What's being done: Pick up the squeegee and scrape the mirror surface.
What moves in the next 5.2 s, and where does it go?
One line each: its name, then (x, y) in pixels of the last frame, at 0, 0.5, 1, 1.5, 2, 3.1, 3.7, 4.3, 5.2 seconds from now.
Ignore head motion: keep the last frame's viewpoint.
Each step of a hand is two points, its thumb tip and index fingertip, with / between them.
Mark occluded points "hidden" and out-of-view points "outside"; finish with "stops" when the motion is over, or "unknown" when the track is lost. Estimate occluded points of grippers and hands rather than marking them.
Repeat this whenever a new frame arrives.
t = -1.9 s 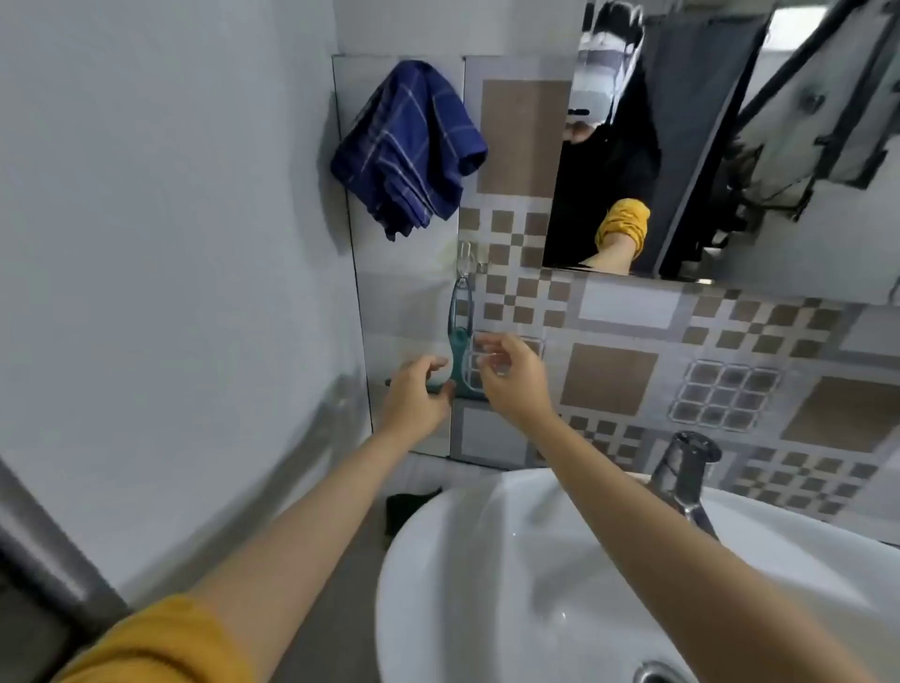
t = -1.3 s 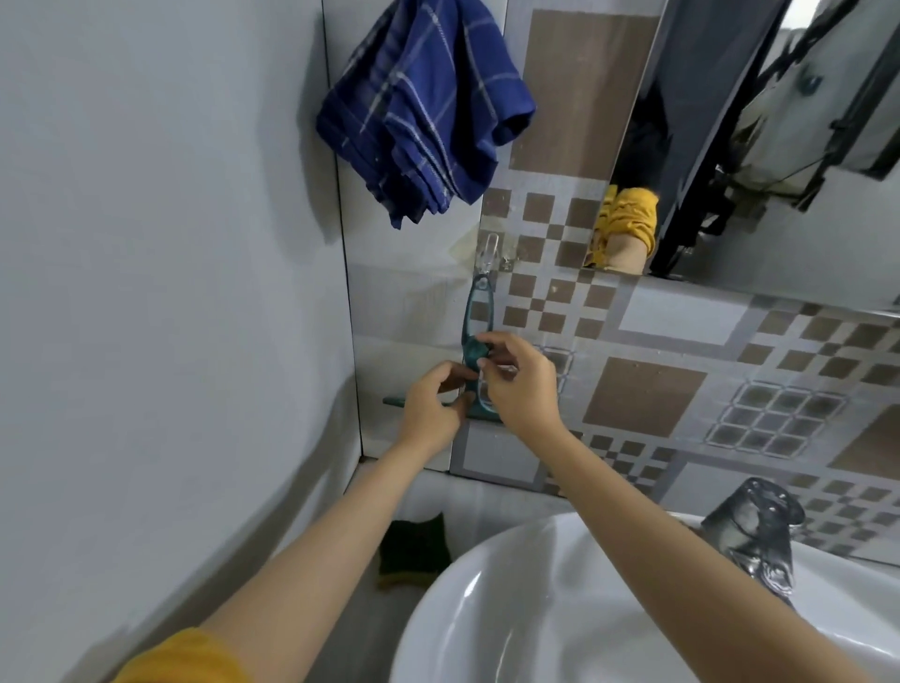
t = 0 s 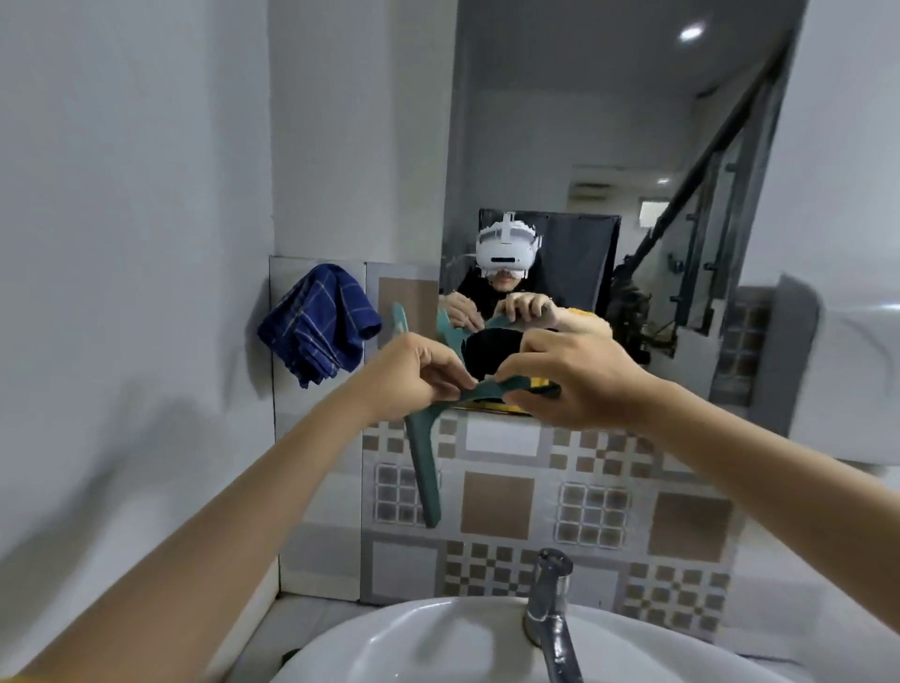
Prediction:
teal squeegee: (443, 400) (586, 167) (525, 20) (520, 20) (594, 28) (781, 33) (748, 81) (581, 119) (529, 157)
left hand: (450, 395)/(475, 381) (486, 261)/(468, 204) (465, 283)/(454, 204) (461, 272)/(459, 197) (465, 254)/(445, 209) (476, 251)/(448, 189) (443, 264)/(448, 200) (442, 269)/(442, 193) (443, 284)/(445, 226)
right hand: (506, 394)/(498, 378) (628, 184)/(630, 169) (559, 9)/(551, 0) (559, 15)/(551, 4) (641, 35)/(631, 21) (834, 47)/(827, 39) (747, 117)/(754, 116) (570, 139)/(577, 145) (544, 199)/(553, 185)

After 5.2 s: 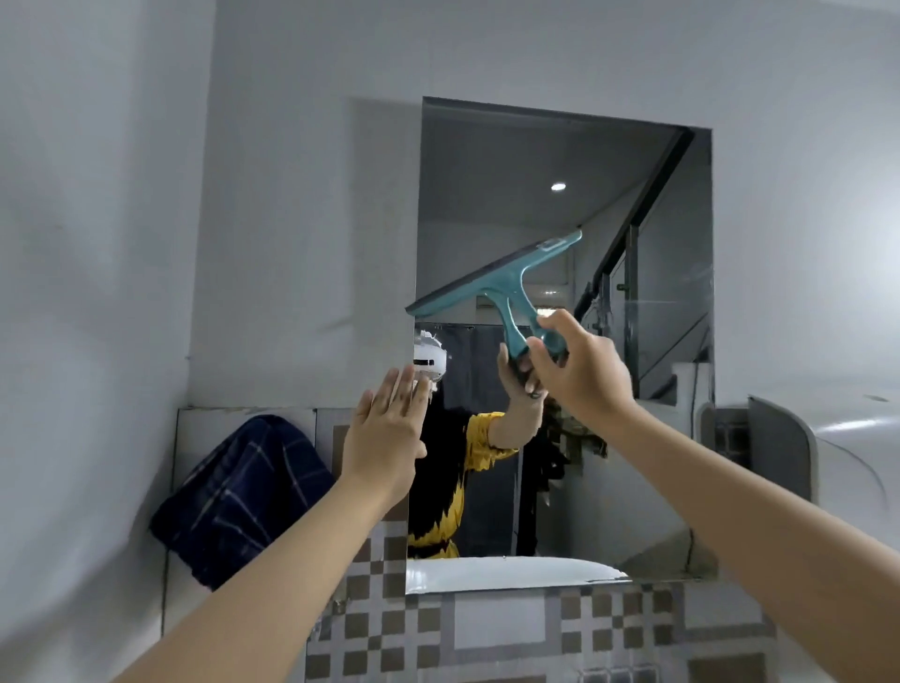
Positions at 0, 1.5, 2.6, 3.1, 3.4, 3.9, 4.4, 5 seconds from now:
teal squeegee: (515, 292) (658, 371) (502, 402) (537, 400) (589, 415) (654, 439) (672, 469) (614, 492)
left hand: (417, 429)/(421, 364) (419, 451)/(421, 373) (415, 508)/(410, 415) (418, 518)/(409, 435) (418, 517)/(410, 433) (416, 519)/(410, 435) (416, 518)/(408, 436) (420, 540)/(411, 450)
right hand: (535, 335)/(539, 318) (659, 390)/(666, 396) (494, 451)/(506, 448) (558, 450)/(567, 431) (621, 463)/(625, 444) (687, 495)/(696, 481) (686, 528)/(696, 527) (605, 508)/(608, 518)

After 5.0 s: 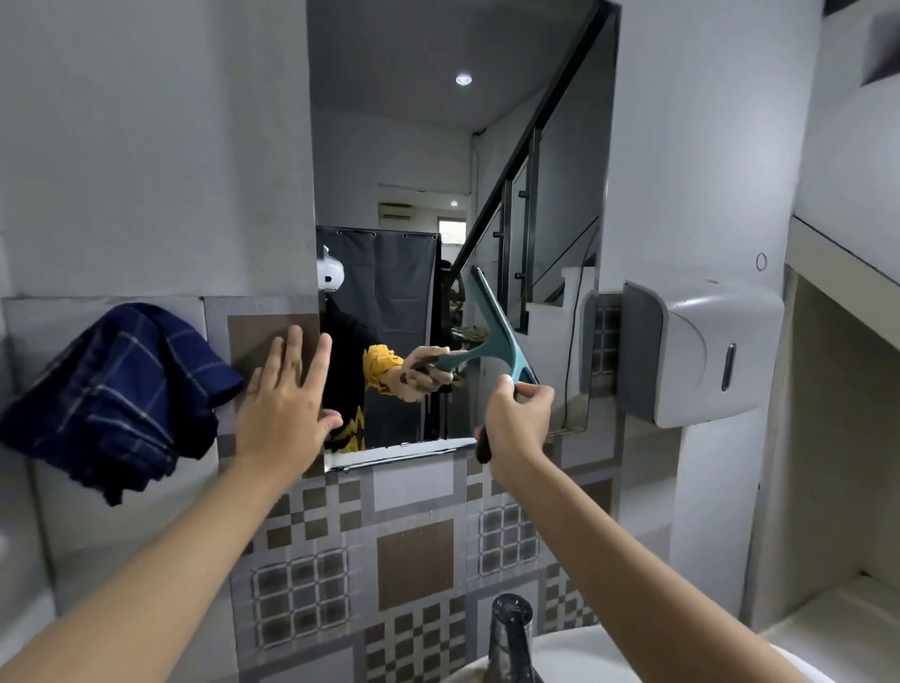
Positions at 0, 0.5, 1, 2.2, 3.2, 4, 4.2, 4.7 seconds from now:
teal squeegee: (516, 362) (396, 348) (415, 364) (560, 409) (527, 450) (414, 478) (404, 481) (389, 492)
left hand: (337, 423)/(321, 339) (327, 455)/(317, 371) (329, 463)/(317, 395) (327, 460)/(316, 396) (325, 461)/(316, 396) (320, 474)/(306, 393) (301, 483)/(297, 395) (287, 490)/(289, 401)
right hand: (508, 376)/(510, 384) (385, 380)/(399, 383) (423, 425)/(437, 413) (569, 456)/(577, 452) (525, 460)/(527, 470) (406, 505)/(411, 513) (392, 507)/(398, 516) (379, 538)/(390, 541)

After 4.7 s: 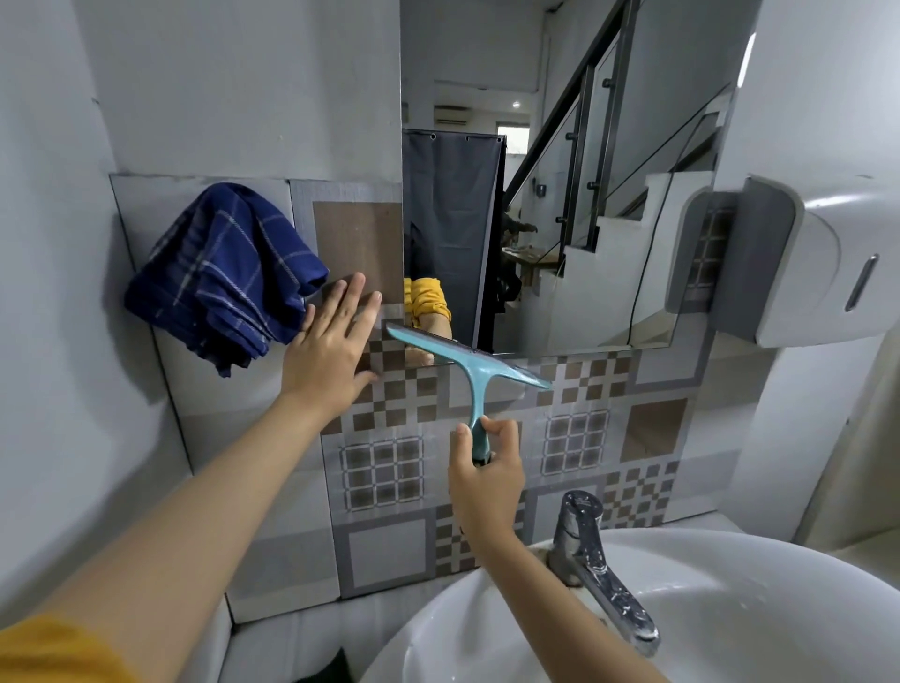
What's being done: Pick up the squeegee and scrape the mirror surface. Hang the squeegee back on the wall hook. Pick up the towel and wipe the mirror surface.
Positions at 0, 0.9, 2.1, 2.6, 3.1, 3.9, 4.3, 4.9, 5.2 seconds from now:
teal squeegee: (478, 383) (494, 400) (419, 466) (332, 506) (326, 520) (334, 487) stops
blue plaid towel: (225, 276) (225, 276) (225, 276) (225, 276) (225, 276) (244, 271) (247, 288) (261, 249) (343, 329)
left hand: (370, 379)/(371, 295) (368, 375)/(371, 291) (425, 470)/(442, 453) (341, 511)/(339, 475) (327, 530)/(331, 498) (182, 239)/(176, 221) (198, 226)/(198, 216) (195, 163)/(195, 109) (323, 227)/(339, 173)
right hand: (460, 427)/(471, 431) (493, 442)/(507, 439) (482, 433)/(488, 369) (353, 447)/(356, 378) (338, 472)/(339, 414) (283, 219)/(287, 196) (250, 207)/(244, 190) (280, 154)/(257, 117) (393, 225)/(358, 187)

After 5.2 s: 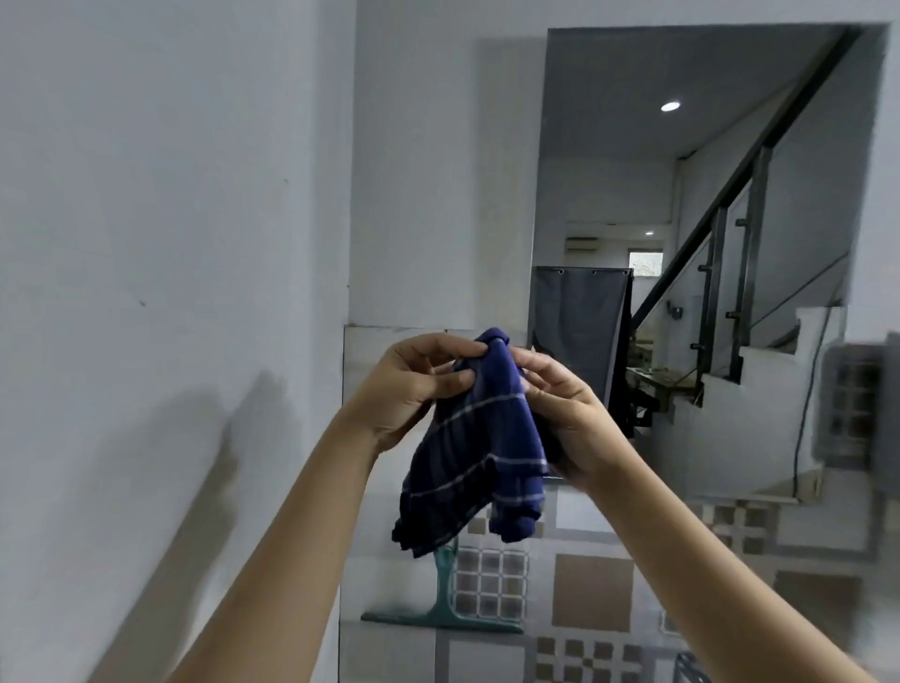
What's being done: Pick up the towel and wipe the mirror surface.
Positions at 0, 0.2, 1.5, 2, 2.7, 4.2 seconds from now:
blue plaid towel: (474, 444) (543, 476) (689, 487) (709, 268) (695, 107) (814, 78)
left hand: (472, 380)/(486, 354) (540, 398)/(541, 368) (697, 395)/(720, 380) (625, 244)/(619, 219) (560, 296)/(552, 212) (558, 319)/(556, 209)
right hand: (515, 386)/(495, 359) (569, 391)/(532, 358) (770, 479)/(749, 420) (761, 223)/(773, 170) (678, 94)/(687, 68) (808, 46)/(815, 20)

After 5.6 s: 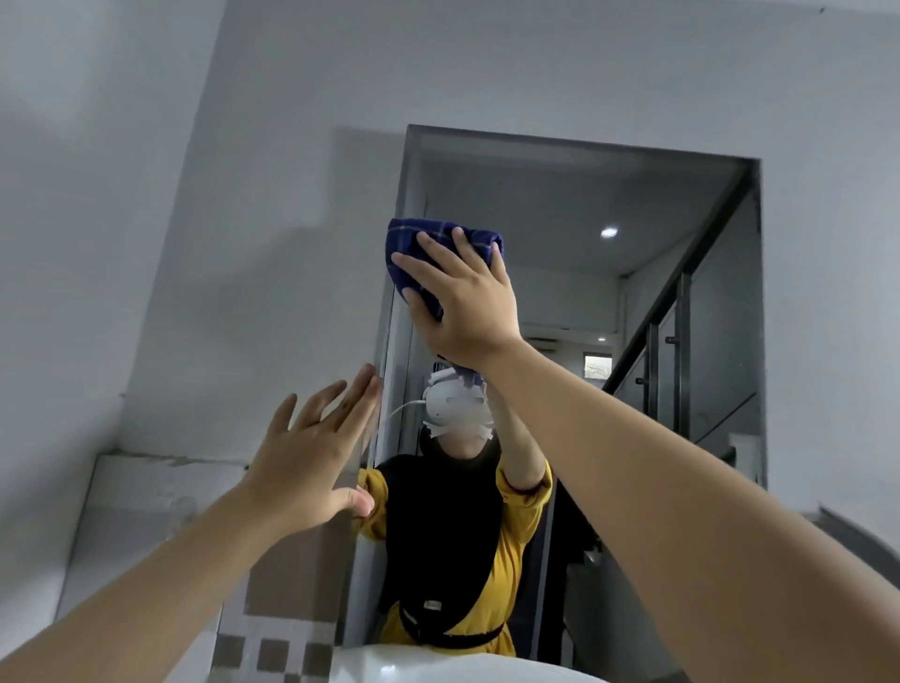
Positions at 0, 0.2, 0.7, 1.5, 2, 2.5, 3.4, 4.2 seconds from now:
blue plaid towel: (443, 275) (527, 287) (748, 356) (534, 362) (405, 382) (614, 433) (574, 485) (547, 551)
left hand: (377, 511)/(375, 375) (379, 510)/(376, 374) (373, 520)/(373, 381) (381, 601)/(372, 469) (367, 608)/(361, 482) (370, 611)/(363, 483) (354, 648)/(352, 550) (349, 652)/(347, 557)
right hand: (411, 287)/(403, 264) (492, 297)/(485, 264) (725, 342)/(728, 309) (483, 366)/(494, 332) (378, 420)/(366, 384) (582, 446)/(579, 406) (523, 480)/(542, 443) (527, 586)/(508, 547)

